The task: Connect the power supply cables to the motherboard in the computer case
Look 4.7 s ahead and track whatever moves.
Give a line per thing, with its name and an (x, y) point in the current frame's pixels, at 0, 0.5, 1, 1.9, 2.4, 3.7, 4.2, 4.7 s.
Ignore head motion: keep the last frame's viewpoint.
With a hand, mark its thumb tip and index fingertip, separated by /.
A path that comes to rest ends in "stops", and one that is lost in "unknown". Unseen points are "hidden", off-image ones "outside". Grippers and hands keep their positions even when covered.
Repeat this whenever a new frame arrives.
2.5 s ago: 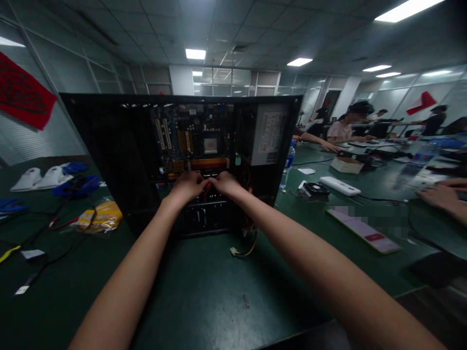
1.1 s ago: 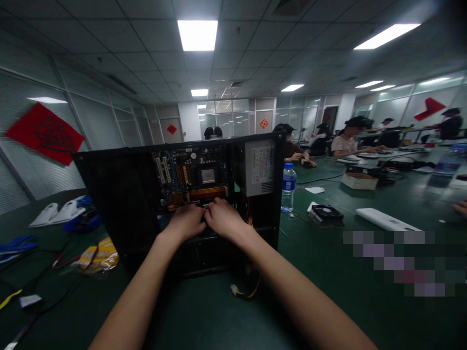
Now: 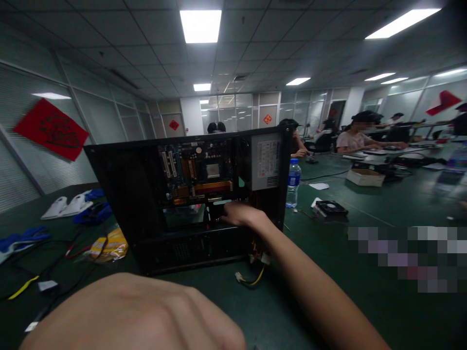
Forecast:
power cable bundle with black 24-pin connector: (225, 214) (221, 212) (223, 210) (233, 157) (198, 155) (204, 160) (197, 164) (180, 185)
right hand: (222, 219)/(227, 219) (213, 194)/(218, 202) (217, 173)/(220, 191) (227, 157)/(219, 175) (210, 138)/(196, 183) (220, 142)/(203, 188) (213, 145)/(197, 192) (188, 157)/(192, 210)

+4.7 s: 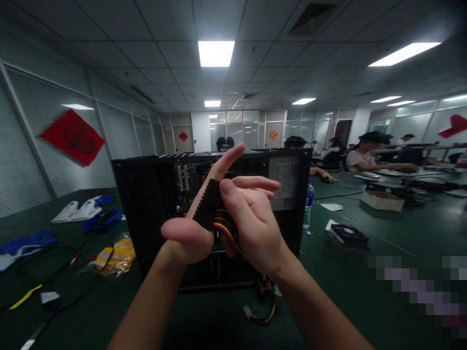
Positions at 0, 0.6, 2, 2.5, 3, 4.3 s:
power cable bundle with black 24-pin connector: (212, 207) (209, 220) (236, 224) (244, 229) (246, 230) (280, 181)
smartphone with yellow-green case: (423, 292) (423, 292) (423, 292) (465, 308) (451, 304) (438, 301)
right hand: (223, 181)/(219, 233) (214, 192)/(218, 242) unknown

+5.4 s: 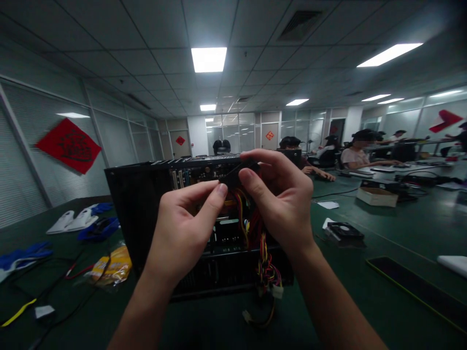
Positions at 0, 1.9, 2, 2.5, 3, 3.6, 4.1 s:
power cable bundle with black 24-pin connector: (235, 181) (221, 211) (222, 216) (224, 222) (221, 225) stops
left hand: (231, 189)/(235, 186) (224, 204)/(222, 216) (224, 208)/(221, 220) (224, 218)/(226, 231) (223, 224)/(217, 232) (220, 224)/(214, 230) (220, 224)/(214, 227)
right hand: (240, 176)/(241, 161) (225, 201)/(231, 202) (225, 206)/(228, 205) (225, 209)/(226, 202) (226, 216)/(227, 215) stops

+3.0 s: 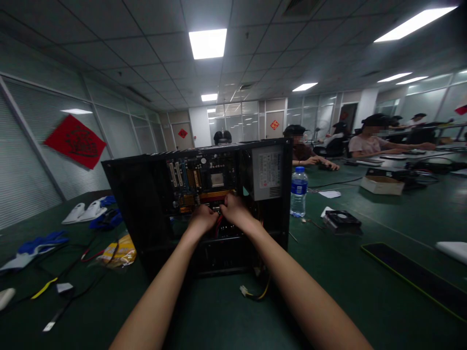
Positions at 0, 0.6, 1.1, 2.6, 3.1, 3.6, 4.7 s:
left hand: (220, 213)/(214, 221) (217, 213)/(212, 218) (217, 213)/(212, 216) (219, 213)/(214, 211) stops

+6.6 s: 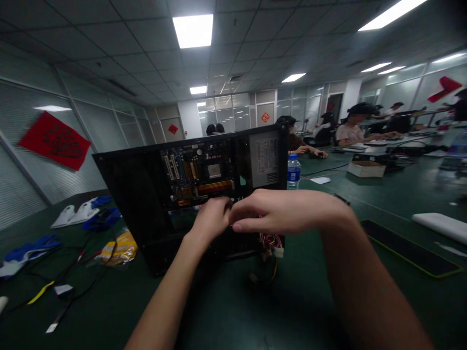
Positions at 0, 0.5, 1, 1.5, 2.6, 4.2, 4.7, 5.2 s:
power cable bundle with black 24-pin connector: hidden hidden hidden hidden hidden (192, 166) (234, 158) (254, 158)
power cables with white connectors: (271, 251) (276, 248) (227, 206) (207, 192) (200, 212) hidden hidden hidden
left hand: (231, 211)/(233, 212) (269, 251)/(262, 250) (219, 206)/(218, 202) (199, 184)/(201, 185) (211, 209)/(214, 199) (215, 157)/(222, 150) (251, 163)/(278, 162) (271, 166)/(298, 165)
right hand: (234, 228)/(232, 232) (263, 213)/(260, 219) (267, 199)/(265, 204) (221, 216)/(221, 219) (205, 205)/(209, 204) (203, 178)/(210, 201) (230, 210)/(212, 212) (229, 210)/(219, 208)

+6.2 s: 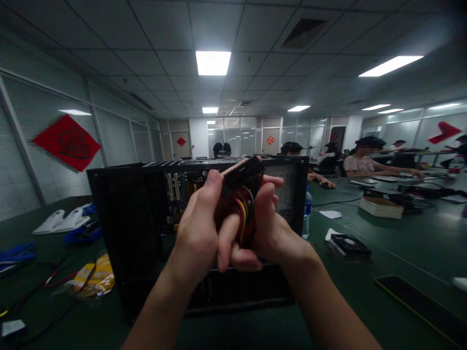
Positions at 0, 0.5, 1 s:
power cable bundle with black 24-pin connector: (242, 183) (238, 190) (236, 199)
left hand: (221, 165)/(252, 165) (214, 171)/(249, 153) (209, 206)/(247, 153)
right hand: (244, 186)/(222, 226) (237, 194)/(202, 206) (240, 199)/(201, 212)

